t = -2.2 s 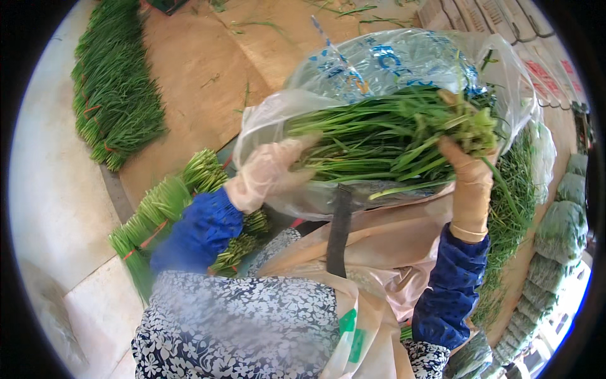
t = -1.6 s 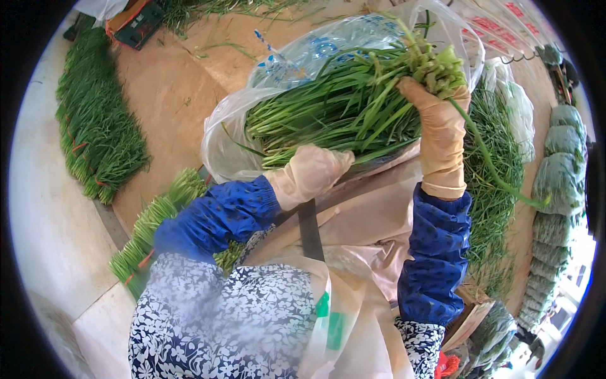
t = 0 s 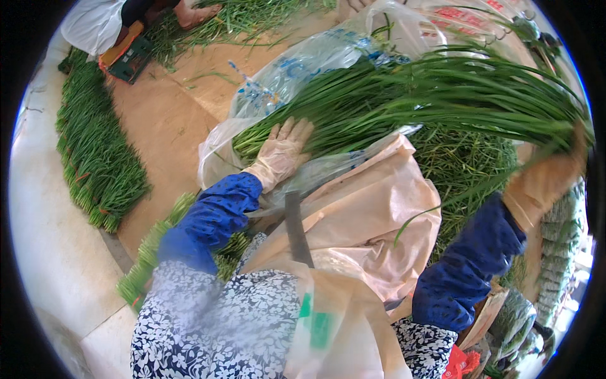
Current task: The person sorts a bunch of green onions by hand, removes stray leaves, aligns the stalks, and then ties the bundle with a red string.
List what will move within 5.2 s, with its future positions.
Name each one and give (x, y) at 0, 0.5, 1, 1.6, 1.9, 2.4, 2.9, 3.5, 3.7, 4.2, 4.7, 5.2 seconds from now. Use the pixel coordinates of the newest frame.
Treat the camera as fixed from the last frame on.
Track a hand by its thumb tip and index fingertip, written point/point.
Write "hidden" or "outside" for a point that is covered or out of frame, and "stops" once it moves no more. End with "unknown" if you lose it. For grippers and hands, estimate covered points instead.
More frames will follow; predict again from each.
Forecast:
bunch of green onions: (473, 99) (495, 207) (402, 229) (435, 220) (431, 213) (421, 197) (390, 205) (370, 208) (372, 209) (371, 217) (392, 225) (391, 226)
left hand: (305, 156)/(309, 125) outside/(472, 39) (385, 261)/(394, 253) (394, 267)/(417, 250) (375, 257)/(389, 244) (365, 242)/(381, 228) (323, 237)/(351, 214) (327, 238)/(340, 219) (323, 238)/(336, 226) (308, 255)/(308, 250) (318, 252)/(315, 241) (316, 257)/(314, 243)
right hand: (564, 121)/(567, 106) (571, 222)/(568, 177) (449, 210)/(461, 197) (393, 247)/(429, 232) (389, 236)/(419, 223) (425, 252)/(430, 230) (472, 220)/(463, 194) (490, 218)/(485, 217) (451, 200)/(468, 177) (425, 164)/(425, 151) (460, 193)/(481, 168) (465, 188)/(468, 191)

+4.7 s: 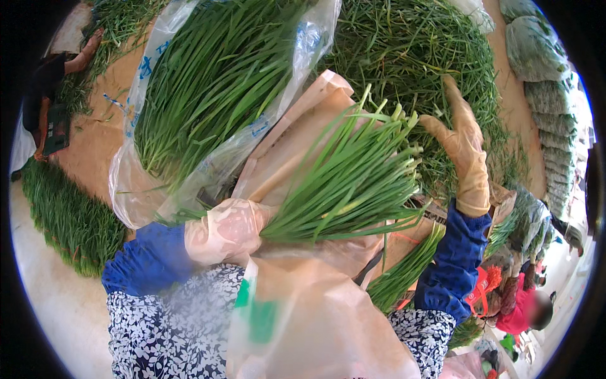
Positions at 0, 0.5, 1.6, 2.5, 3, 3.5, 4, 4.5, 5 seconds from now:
bunch of green onions: (336, 185) (337, 186) (334, 187) (313, 177) stops
left hand: (254, 251)/(246, 241) (256, 256)/(251, 239) (253, 231)/(278, 215) (243, 234)/(261, 215) (244, 234)/(267, 217) (247, 234)/(268, 219) (247, 232)/(271, 216) (247, 233)/(273, 216) (245, 237)/(263, 216)
right hand: (424, 113)/(447, 72) (432, 99)/(437, 102) (407, 165)/(413, 138) (397, 119)/(387, 97) (430, 113)/(430, 92) (360, 101)/(357, 91) (403, 133)/(398, 124) (401, 133)/(394, 109) (345, 115)/(338, 100)

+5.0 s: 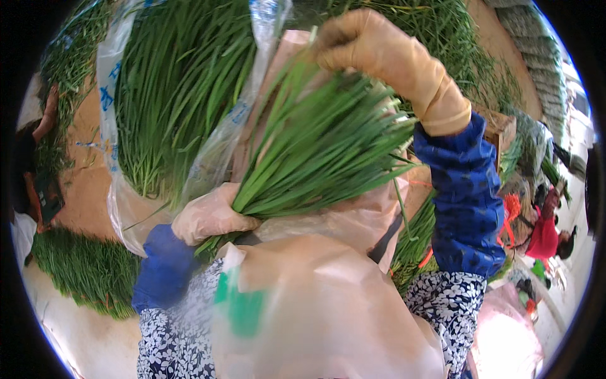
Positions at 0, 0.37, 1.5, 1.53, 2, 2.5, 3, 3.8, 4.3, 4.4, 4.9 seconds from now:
bunch of green onions: (312, 147) (315, 139) (291, 129) (293, 130) (295, 134) (290, 131) (294, 135) (297, 136) (303, 138) (305, 136) (293, 140)
left hand: (259, 229)/(271, 202) (256, 225)/(267, 188) (255, 233)/(260, 201) (256, 233)/(261, 200) (256, 233)/(264, 204) (251, 234)/(262, 203) (250, 236)/(262, 209) (258, 241)/(267, 211) (263, 241)/(273, 207) (262, 241)/(272, 205) (256, 242)/(266, 207)
right hand: (325, 74)/(313, 62) (453, 16)/(434, 1) (415, 103)/(424, 74) (411, 110)/(416, 79) (434, 99)/(440, 96) (369, 136)/(373, 119) (416, 98)/(413, 84) (391, 73)/(383, 70) (390, 119)/(391, 113) (399, 114)/(399, 111) (397, 160)/(395, 148)

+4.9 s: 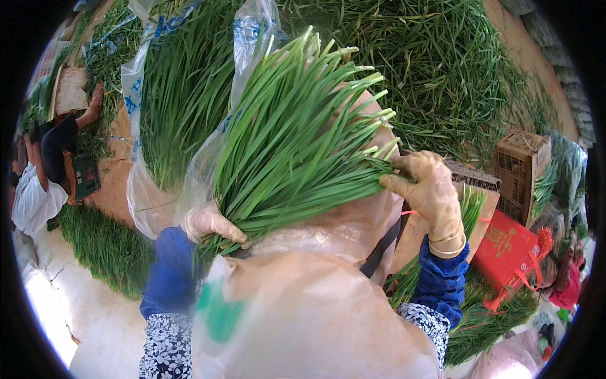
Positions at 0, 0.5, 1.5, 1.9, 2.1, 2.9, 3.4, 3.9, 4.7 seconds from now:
bunch of green onions: (289, 152) (292, 153) (302, 156) (302, 155) (299, 160) (299, 142) (322, 13) (321, 164) (324, 171)
left hand: (240, 243)/(259, 214) (240, 246)/(264, 207) (253, 252)/(275, 202) (253, 254)/(279, 214) (253, 254)/(279, 214) (229, 237)/(248, 190) (172, 108)/(233, 55) (238, 198)/(278, 179) (239, 200)/(278, 185)
right hand: (399, 178)/(398, 164) (374, 131)/(382, 129) (450, 102)/(459, 101) (331, 49)/(316, 41) (350, 52)/(333, 36) (389, 95)/(383, 73) (445, 58)/(445, 41) (435, 132)/(435, 116) (464, 108)/(476, 94)

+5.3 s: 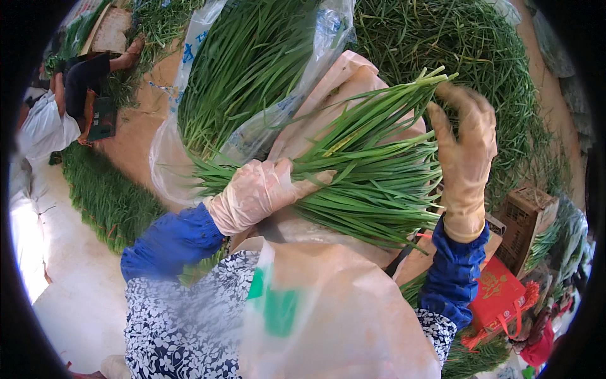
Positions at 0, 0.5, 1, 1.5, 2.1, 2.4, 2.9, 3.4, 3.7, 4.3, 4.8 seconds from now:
bunch of green onions: (355, 166) (364, 169) (363, 170) (362, 172) (360, 164) (357, 164) (362, 169) (403, 150) (460, 148) (411, 164) (366, 161)
left hand: (288, 183)/(335, 175) (286, 171)/(335, 170) (288, 169)/(331, 170) (291, 168)/(330, 168) (270, 168)/(317, 159) (270, 171)/(320, 159) (268, 162)/(320, 136) (347, 181)/(414, 159) (388, 231)/(446, 185) (382, 144)/(402, 85) (338, 121)/(374, 67)
right hand: (431, 107)/(445, 81) (444, 131)/(466, 106) (426, 127)/(423, 111) (521, 137)/(524, 128) (470, 213)/(481, 198) (419, 145)/(415, 118) (452, 216)/(457, 197) (474, 184)/(422, 122) (479, 154)/(445, 111) (400, 211)/(449, 162) (381, 240)/(440, 163)

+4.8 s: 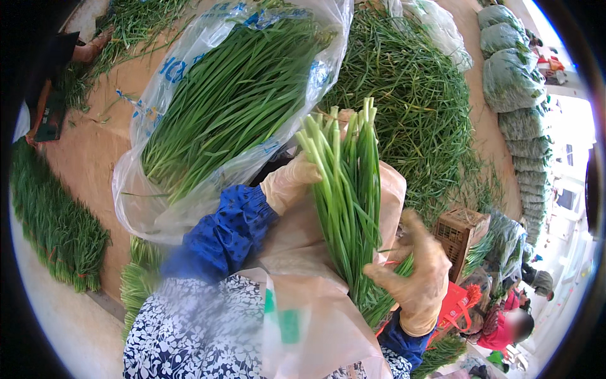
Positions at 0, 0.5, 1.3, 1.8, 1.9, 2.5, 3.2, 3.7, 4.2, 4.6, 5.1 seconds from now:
bunch of green onions: (348, 208) (345, 204) (365, 220) (367, 219) (369, 217) (368, 212) (395, 214) (428, 295) (402, 274) (388, 280) (387, 284)
left hand: (338, 180)/(355, 125) (348, 171)/(358, 106) (389, 195)/(403, 177) (392, 183)/(407, 159) (392, 183)/(407, 158) (388, 181)/(395, 144) (437, 187)/(435, 149) (428, 257)/(448, 235) (411, 264)/(430, 261) (404, 281)/(415, 274) (399, 282)/(411, 276)
right hand: (358, 268)/(402, 208) (334, 231)/(378, 172) (379, 135)/(376, 133) (399, 96)/(397, 82) (401, 114)/(397, 86) (362, 222)/(414, 175) (367, 226)/(433, 199) (418, 298)/(446, 288) (393, 281)/(420, 274) (393, 283)/(406, 275) (405, 278)/(409, 275)

